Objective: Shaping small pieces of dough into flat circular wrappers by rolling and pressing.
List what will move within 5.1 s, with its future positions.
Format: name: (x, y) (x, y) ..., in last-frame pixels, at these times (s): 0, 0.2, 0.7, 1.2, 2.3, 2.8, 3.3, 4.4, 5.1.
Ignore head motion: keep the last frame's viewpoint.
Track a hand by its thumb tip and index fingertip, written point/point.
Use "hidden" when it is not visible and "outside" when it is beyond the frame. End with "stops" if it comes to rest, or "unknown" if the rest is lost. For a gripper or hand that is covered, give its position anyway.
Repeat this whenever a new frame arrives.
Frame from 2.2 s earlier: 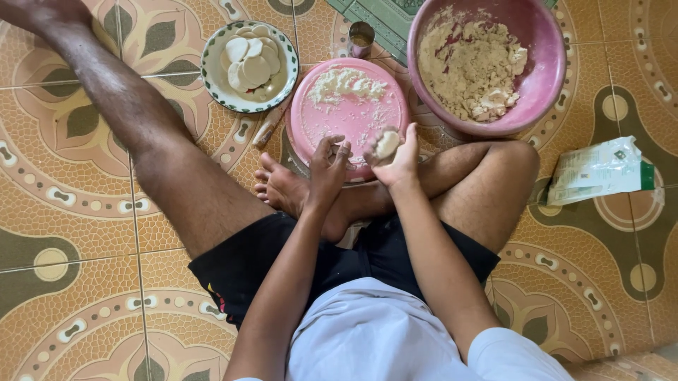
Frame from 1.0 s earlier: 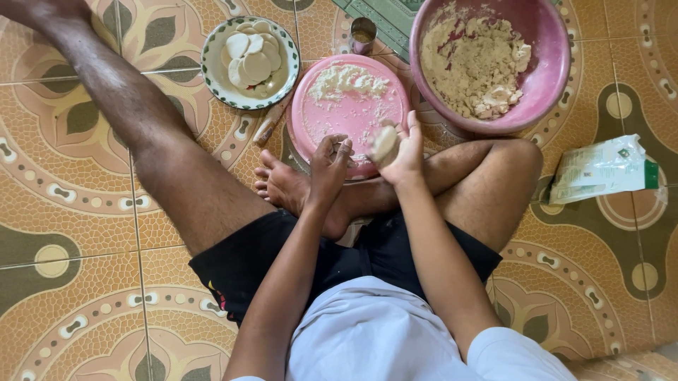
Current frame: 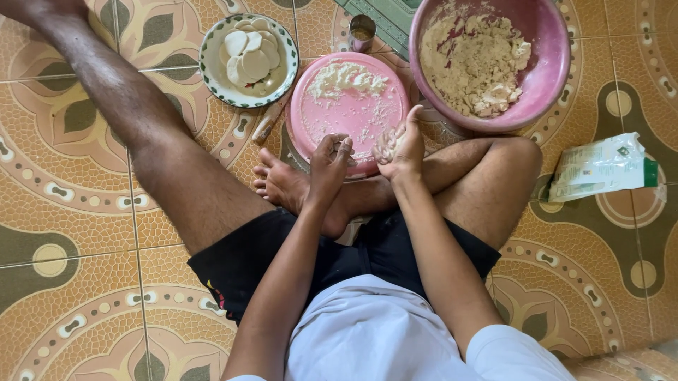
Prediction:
small piece of white dough: (388, 147) (385, 148) (374, 142) hidden (338, 134) (328, 161) (331, 147) (323, 156) (329, 143)
left hand: (346, 139)/(347, 137) (345, 139)/(346, 137) (348, 141)/(350, 138) (335, 134)/(356, 139) (325, 121)/(333, 114) (307, 123)/(324, 152) (305, 130)/(329, 129) (309, 125)/(320, 153) (317, 123)/(336, 123)
right hand: (427, 107)/(404, 137) (409, 108)/(394, 139) (389, 111)/(368, 119) (368, 130)/(362, 152) (377, 112)/(367, 116) (382, 112)/(371, 120) (370, 119)/(362, 125) (370, 118)/(362, 127) (376, 118)/(367, 127)

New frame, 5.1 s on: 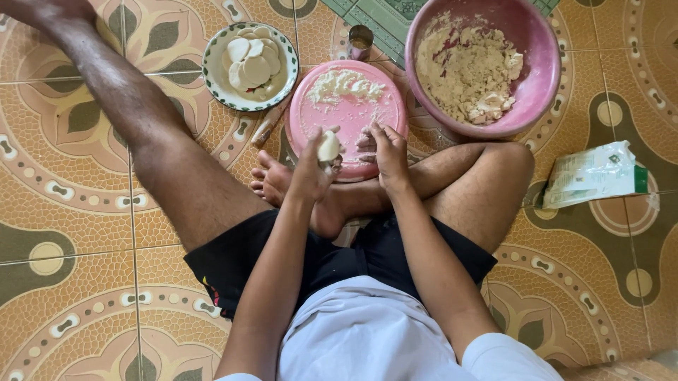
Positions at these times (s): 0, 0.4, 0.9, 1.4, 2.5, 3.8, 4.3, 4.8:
small piece of white dough: (328, 146) (323, 162) (318, 161) (322, 144) (310, 156) (331, 154) (318, 157) (317, 163)
left hand: (316, 126)/(335, 127) (304, 124)/(324, 150) (291, 131)/(315, 155) (305, 120)/(328, 124) (299, 124)/(314, 132) (327, 134)/(328, 134) (293, 126)/(326, 138) (290, 122)/(314, 154)

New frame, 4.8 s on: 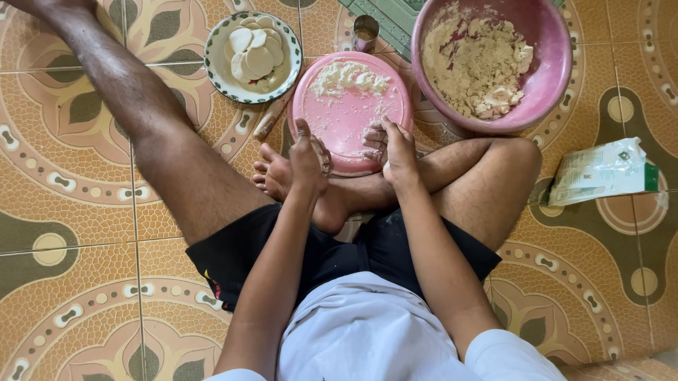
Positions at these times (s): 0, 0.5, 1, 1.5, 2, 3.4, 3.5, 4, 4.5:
small piece of white dough: (320, 157) (328, 136) (322, 147) (322, 157) (314, 137) (319, 151) (322, 152) (332, 138) (326, 156)
left hand: (293, 115)/(318, 148) (317, 127)/(328, 122) (311, 119)/(325, 132) (300, 124)/(316, 152) (295, 116)/(319, 114) (309, 121)/(321, 138) (312, 120)/(321, 140) (319, 127)/(336, 120) (318, 120)/(330, 146)

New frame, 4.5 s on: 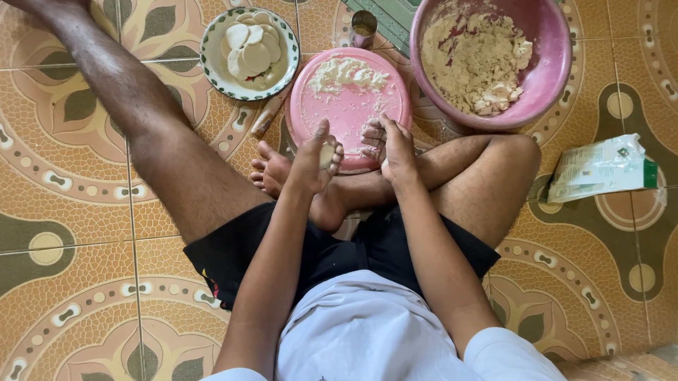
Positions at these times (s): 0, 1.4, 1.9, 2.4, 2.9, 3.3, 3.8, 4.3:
small piece of white dough: (326, 155) (320, 154) (333, 134) (316, 153) (331, 136) (320, 148) (318, 155) (329, 136)
left hand: (319, 118)/(331, 144) (314, 118)/(315, 144) (318, 122)/(334, 120) (309, 120)/(315, 145) (318, 120)/(339, 116) (291, 117)/(326, 126) (288, 117)/(317, 151) (311, 115)/(331, 115)

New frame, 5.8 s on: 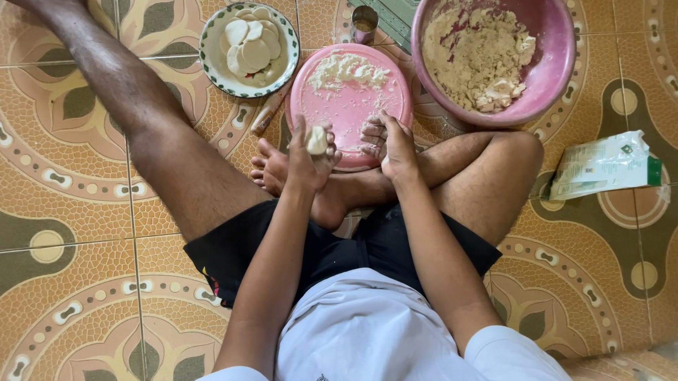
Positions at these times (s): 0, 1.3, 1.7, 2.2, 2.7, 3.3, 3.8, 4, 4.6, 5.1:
small piece of white dough: (317, 140) (324, 152) (332, 137) (322, 148) (330, 140) (322, 150) (323, 148) (335, 132) (318, 145) (319, 149)
left hand: (294, 114)/(326, 124) (310, 118)/(319, 136) (324, 119)/(332, 115) (309, 110)/(318, 138) (322, 123)/(339, 112) (309, 112)/(323, 140) (299, 112)/(329, 136) (324, 118)/(329, 112) (295, 112)/(320, 134) (295, 111)/(317, 142)

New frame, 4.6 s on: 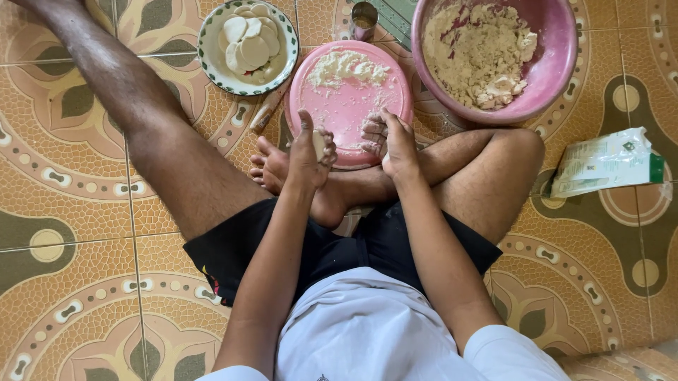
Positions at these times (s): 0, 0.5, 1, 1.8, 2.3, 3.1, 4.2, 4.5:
left hand: (295, 112)/(319, 134) (294, 111)/(316, 142) (302, 115)/(322, 118) (300, 112)/(335, 132) (303, 109)/(335, 115) (326, 120)/(324, 127) (304, 110)/(321, 135) (306, 110)/(317, 143)

